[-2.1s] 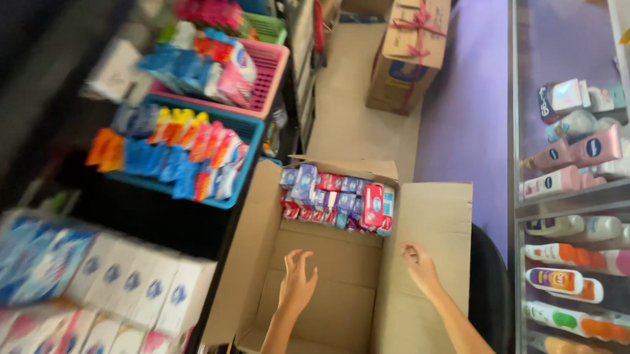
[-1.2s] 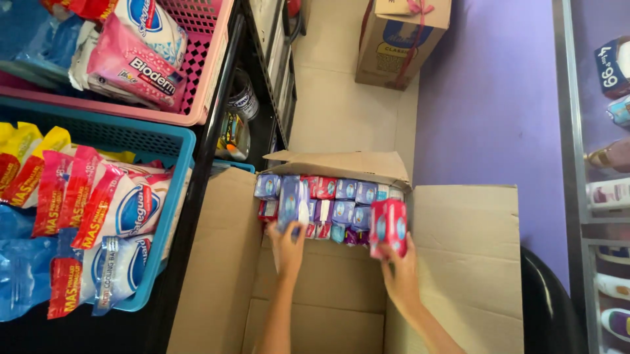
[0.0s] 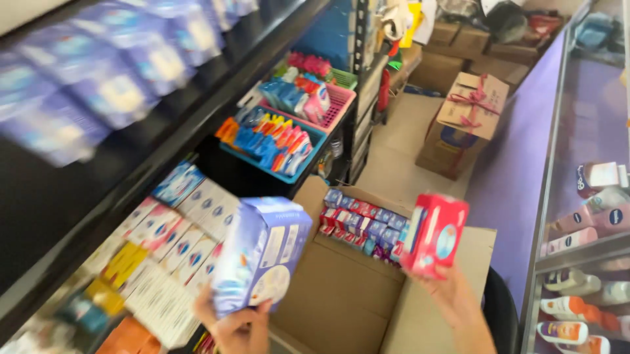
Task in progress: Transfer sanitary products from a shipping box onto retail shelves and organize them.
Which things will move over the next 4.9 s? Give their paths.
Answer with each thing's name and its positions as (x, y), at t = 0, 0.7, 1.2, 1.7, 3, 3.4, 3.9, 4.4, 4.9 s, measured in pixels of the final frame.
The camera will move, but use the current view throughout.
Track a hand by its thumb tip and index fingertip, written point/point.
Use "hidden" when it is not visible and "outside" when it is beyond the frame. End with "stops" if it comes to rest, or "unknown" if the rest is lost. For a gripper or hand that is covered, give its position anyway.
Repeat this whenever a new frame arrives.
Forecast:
red sanitary pad pack: (434, 236) (341, 277) (275, 281) (22, 188) outside outside outside outside outside
purple sanitary pad pack: (260, 254) (238, 348) outside outside outside outside outside outside outside
purple sanitary pad pack: (44, 113) (44, 113) (44, 113) (44, 113) (44, 113) (44, 113) (44, 113) (36, 98) outside
left hand: (267, 293)/(253, 306) outside outside outside outside outside outside outside outside
right hand: (439, 262)/(429, 244) (382, 290)/(379, 259) (332, 287)/(332, 261) (169, 222)/(178, 147) outside outside outside (34, 107)/(33, 59) (41, 96)/(2, 64)

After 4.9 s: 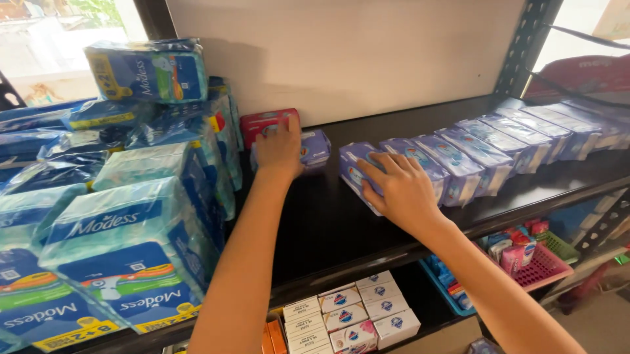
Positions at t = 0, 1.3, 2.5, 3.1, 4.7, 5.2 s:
open cardboard shipping box: (468, 342) (468, 342) (468, 342) outside outside outside
purple sanitary pad pack: (295, 152) (297, 138) (297, 169) hidden hidden hidden
purple sanitary pad pack: (366, 175) (372, 161) (407, 201) (394, 199) hidden hidden
left hand: (302, 167)/(292, 128) (311, 140)/(267, 128) (384, 165)/(384, 155) (366, 163)/(366, 151) outside outside
right hand: (365, 184)/(362, 162) (381, 171)/(394, 144) outside outside unknown

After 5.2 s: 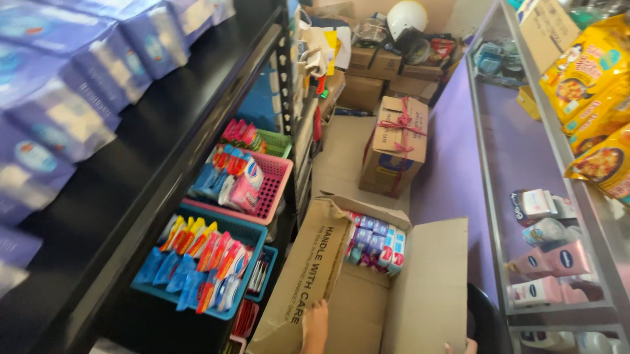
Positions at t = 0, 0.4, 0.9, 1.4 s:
open cardboard shipping box: (359, 290) (363, 301) (377, 289) (389, 225)
left hand: (318, 311)/(320, 306) (308, 322)/(305, 322) (303, 308)/(305, 299) (328, 263)/(328, 260)

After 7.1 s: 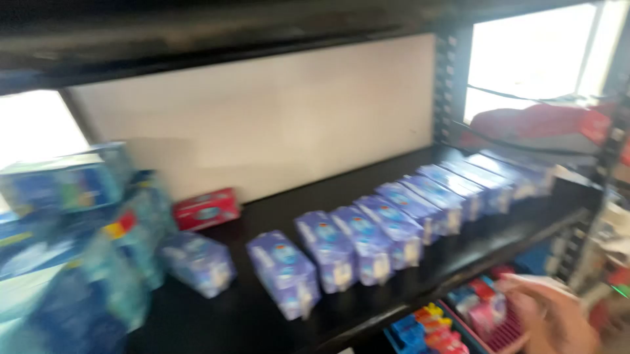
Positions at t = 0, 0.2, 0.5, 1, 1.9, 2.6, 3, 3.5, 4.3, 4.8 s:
purple sanitary pad pack: (199, 263) (199, 263) (191, 260) (198, 245) (211, 243) (208, 228) (206, 222) (197, 221) (181, 215) (181, 215)
purple sanitary pad pack: (282, 273) (282, 273) (255, 255) (257, 209) (199, 206) (181, 202) stops
purple sanitary pad pack: (326, 250) (326, 250) (326, 250) (326, 250) (326, 250) (326, 250) (291, 224) (255, 244) (175, 239) (172, 227)
right hand: (528, 303)/(524, 285) (355, 271)/(349, 244) (253, 286)/(262, 233) (272, 207)/(267, 176) (218, 208)/(209, 181) (237, 218)/(220, 196) (292, 249)/(308, 215) (292, 251)/(254, 225) (215, 245)/(206, 206) (226, 182)/(225, 182)

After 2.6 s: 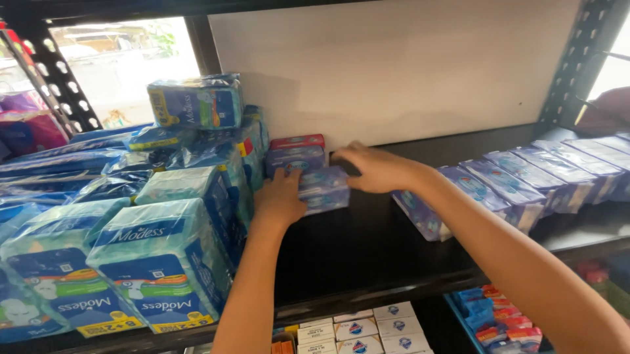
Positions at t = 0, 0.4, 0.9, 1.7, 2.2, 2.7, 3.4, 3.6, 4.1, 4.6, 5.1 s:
purple sanitary pad pack: (313, 191) (311, 185) (297, 181) (284, 173) stops
purple sanitary pad pack: (421, 213) (404, 205) (374, 218) (290, 197) (290, 186) (296, 188) (290, 194) stops
purple sanitary pad pack: (474, 197) (474, 197) (474, 197) (474, 197) (474, 197) (474, 197) (474, 197) (462, 217) (449, 237) (338, 230) (287, 221)
purple sanitary pad pack: (507, 193) (507, 193) (507, 193) (507, 193) (507, 193) (507, 193) (507, 193) (493, 203) (487, 210) (472, 213) (374, 250)
left hand: (304, 206)/(298, 173) (297, 196)/(292, 170) (284, 187)/(284, 165) (311, 171)/(304, 161) (328, 202)/(304, 161) (320, 208)/(311, 166) (385, 203)/(408, 170) (417, 202)/(453, 180) (421, 252)/(424, 204) (320, 244)/(313, 206) (263, 229)/(258, 206)
right hand: (350, 188)/(333, 163) (396, 229)/(416, 198) (401, 232)/(366, 198) (316, 208)/(312, 170) (326, 149)/(321, 149) (314, 134)/(303, 147) (499, 212)/(495, 194) (501, 231)/(507, 206) (503, 238)/(530, 210) (497, 239)/(521, 198) (415, 268)/(404, 221)

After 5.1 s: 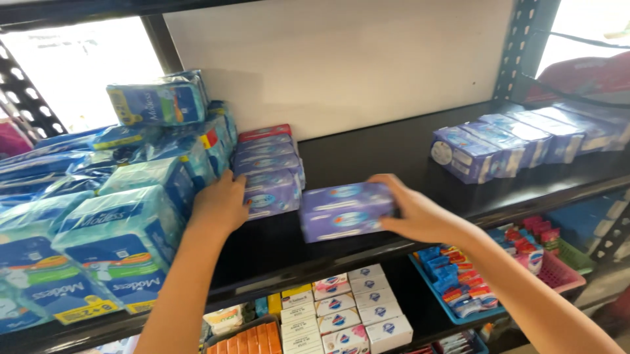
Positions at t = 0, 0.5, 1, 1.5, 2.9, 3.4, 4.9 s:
purple sanitary pad pack: (268, 194) (268, 179) stops
purple sanitary pad pack: (346, 210) (278, 201) (269, 202) (270, 199) (269, 209) stops
purple sanitary pad pack: (466, 154) (466, 154) (466, 154) (466, 154) (442, 156) (398, 177) (284, 231)
purple sanitary pad pack: (495, 148) (495, 148) (495, 148) (495, 148) (506, 144) (469, 160) (289, 107)
left hand: (246, 202)/(240, 181) (287, 221)/(269, 180) (291, 221)/(258, 180) (291, 218)/(265, 175) (437, 174)/(411, 145) (388, 201)/(360, 161) (326, 200)/(306, 182)
right hand: (383, 221)/(371, 182) (302, 216)/(296, 170) (297, 147)/(292, 157) (306, 144)/(300, 153) (519, 161)/(535, 134) (494, 179)/(509, 142) (304, 112)/(304, 83)

